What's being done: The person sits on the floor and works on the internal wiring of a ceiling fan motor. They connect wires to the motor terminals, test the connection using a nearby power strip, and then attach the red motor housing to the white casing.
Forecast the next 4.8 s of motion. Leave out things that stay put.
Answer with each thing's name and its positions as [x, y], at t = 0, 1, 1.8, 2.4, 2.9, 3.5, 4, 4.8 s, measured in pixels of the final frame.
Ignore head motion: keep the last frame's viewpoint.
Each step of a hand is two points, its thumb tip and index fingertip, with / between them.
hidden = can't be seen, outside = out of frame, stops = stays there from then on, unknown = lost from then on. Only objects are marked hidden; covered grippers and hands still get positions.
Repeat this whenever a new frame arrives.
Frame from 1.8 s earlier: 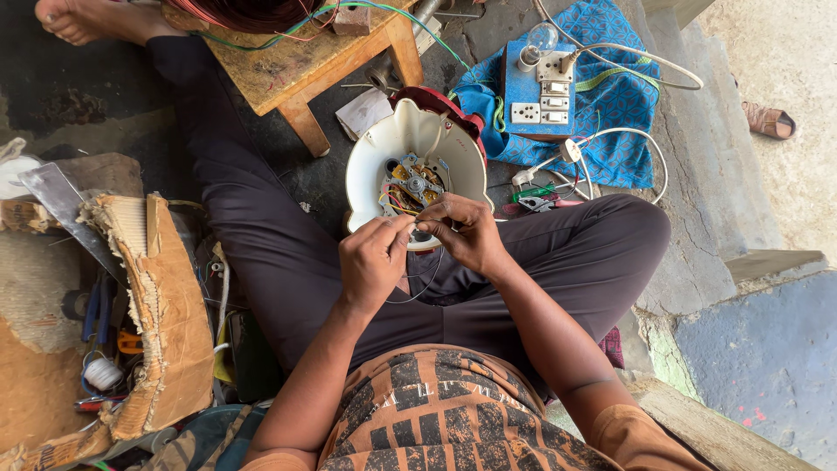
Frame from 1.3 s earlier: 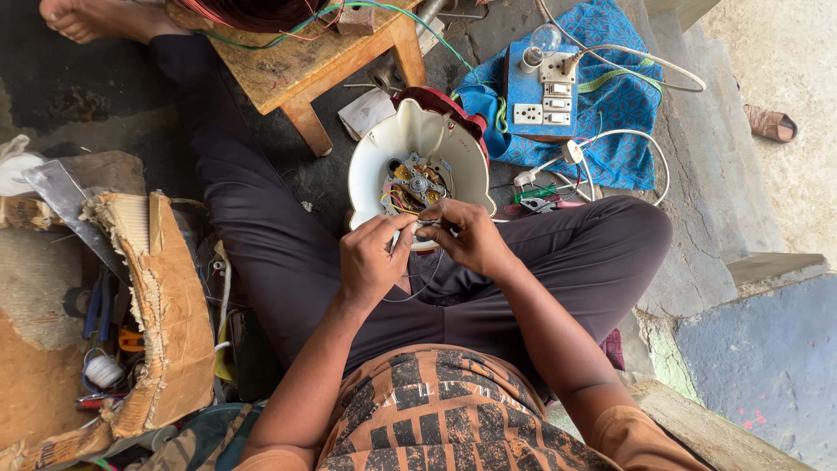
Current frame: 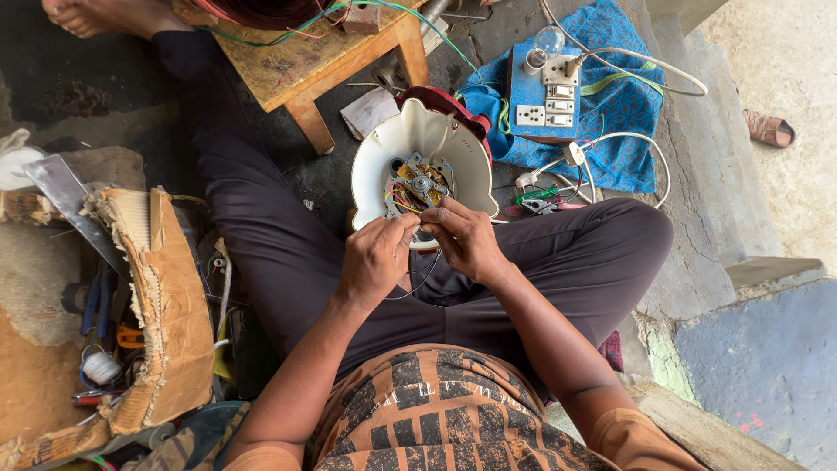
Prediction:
thin black lead wires: [418, 287] [421, 292] [422, 295] [421, 294] [424, 293] [402, 295] [424, 296] [437, 298]
left hand: [414, 227]/[413, 219] [421, 225]/[422, 214] [422, 226]/[418, 217] [383, 260]/[369, 243] [385, 305]/[378, 278] [388, 285]/[383, 256] [418, 252]/[410, 227] [434, 242]/[438, 223]
right hand: [423, 226]/[422, 219] [433, 225]/[433, 218] [432, 224]/[432, 220] [492, 196]/[494, 192] [507, 199]/[510, 198] [405, 313]/[412, 293] [436, 279]/[428, 258] [462, 249]/[463, 240]

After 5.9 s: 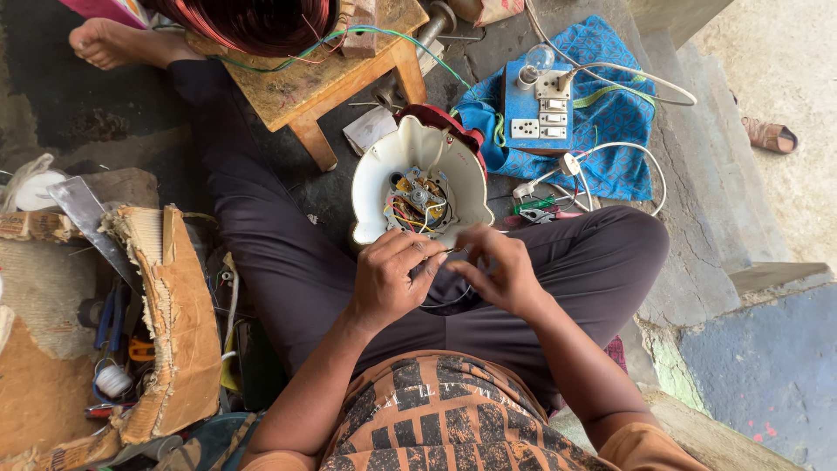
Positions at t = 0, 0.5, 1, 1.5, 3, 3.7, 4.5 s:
thin black lead wires: [442, 304] [441, 306] [431, 305] [423, 282] [401, 278] [398, 279] [412, 286]
left hand: [440, 255]/[441, 248] [432, 253]/[431, 243] [389, 212]/[386, 198] [403, 198]/[399, 188] [403, 219]/[403, 205] [400, 221]/[400, 207] [405, 221]/[393, 213]
right hand: [456, 263]/[465, 251] [462, 236]/[463, 252] [433, 190]/[447, 174] [430, 201]/[429, 189] [425, 212]/[418, 204] [423, 215]/[415, 207] [417, 226]/[418, 214]

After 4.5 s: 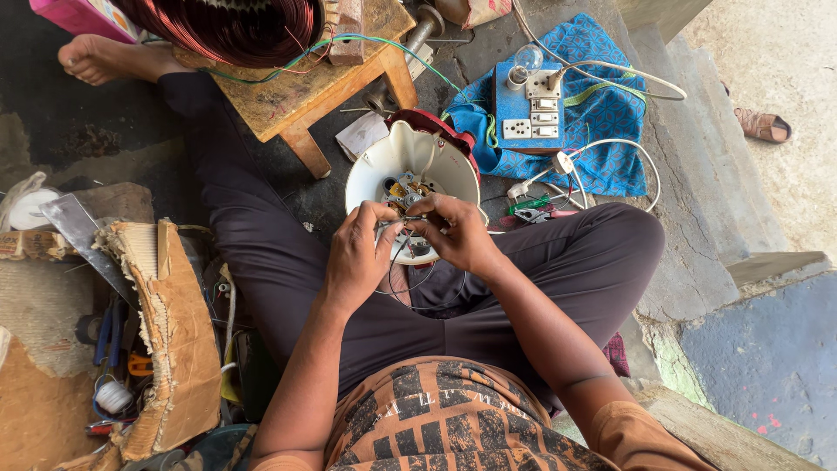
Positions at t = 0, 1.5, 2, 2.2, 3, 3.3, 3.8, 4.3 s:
white plug with red and blue leads: [562, 162] [562, 162] [562, 162] [562, 162] [559, 157] [556, 158] [541, 116] [518, 123]
left hand: [400, 223]/[389, 215] [398, 230]/[394, 225] [400, 232]/[394, 228] [402, 232]/[397, 223] [328, 225]/[335, 220] [346, 224]/[351, 214] [362, 246]/[355, 223] [344, 223]/[354, 199]
right hand: [413, 227]/[414, 216] [415, 236]/[408, 221] [409, 235]/[406, 224] [409, 229]/[406, 216] [549, 166]/[562, 131] [547, 172]/[556, 155] [535, 127]/[538, 105] [518, 134]/[514, 114]

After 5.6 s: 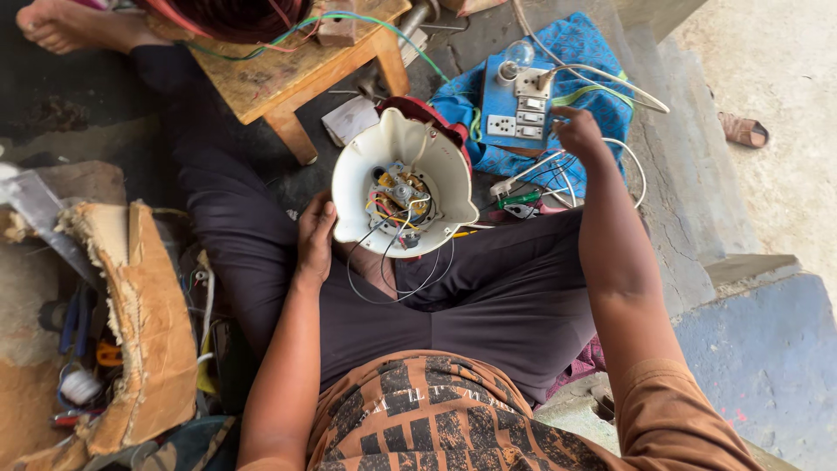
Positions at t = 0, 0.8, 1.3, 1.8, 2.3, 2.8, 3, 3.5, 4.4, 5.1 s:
plug with thick off-white cord: [541, 82] [540, 74] [541, 75] [540, 79] [540, 80] [540, 76] [552, 67] [570, 89] hidden hidden
left hand: [331, 205]/[341, 188] [338, 176]/[340, 159] [339, 179]/[340, 161] [339, 181]/[342, 165] [338, 180]/[341, 165] [339, 179]/[341, 164] [337, 178]/[340, 163] [336, 177]/[339, 165] [342, 160]/[337, 168] [348, 156]/[342, 161]
right hand: [557, 126]/[552, 114] [538, 68]/[551, 72] [545, 64]/[553, 71] [555, 60]/[559, 74] [545, 71]/[559, 77] [547, 74]/[560, 81] [555, 58]/[567, 66] [562, 113]/[571, 105] [548, 87]/[543, 66] [545, 84]/[521, 71]

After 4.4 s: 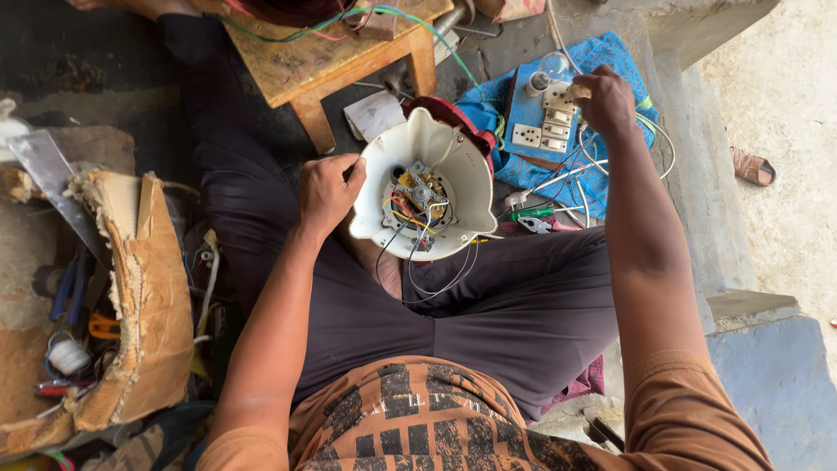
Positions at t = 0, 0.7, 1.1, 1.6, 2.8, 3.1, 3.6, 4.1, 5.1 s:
white plug with red and blue leads: [573, 94] [560, 90] [561, 89] [571, 82] [574, 176] stops
plug with thick off-white cord: hidden hidden hidden hidden [590, 113] [588, 116] [603, 91] [582, 87] [575, 91]
left hand: [363, 160]/[357, 167] [370, 156]/[362, 161] [370, 156]/[363, 161] [367, 157]/[361, 160] [366, 163]/[360, 168] [363, 168]/[360, 171] [355, 174]/[357, 172] [357, 178]/[360, 179] [355, 179]/[358, 184]
right hand: [575, 104]/[573, 82] [573, 101]/[549, 85] [574, 98]/[562, 81] [576, 93]/[570, 74] [574, 155]/[584, 163] [581, 127]/[591, 106] [605, 95]/[606, 86] [600, 75]/[593, 80] [587, 80]/[579, 80]

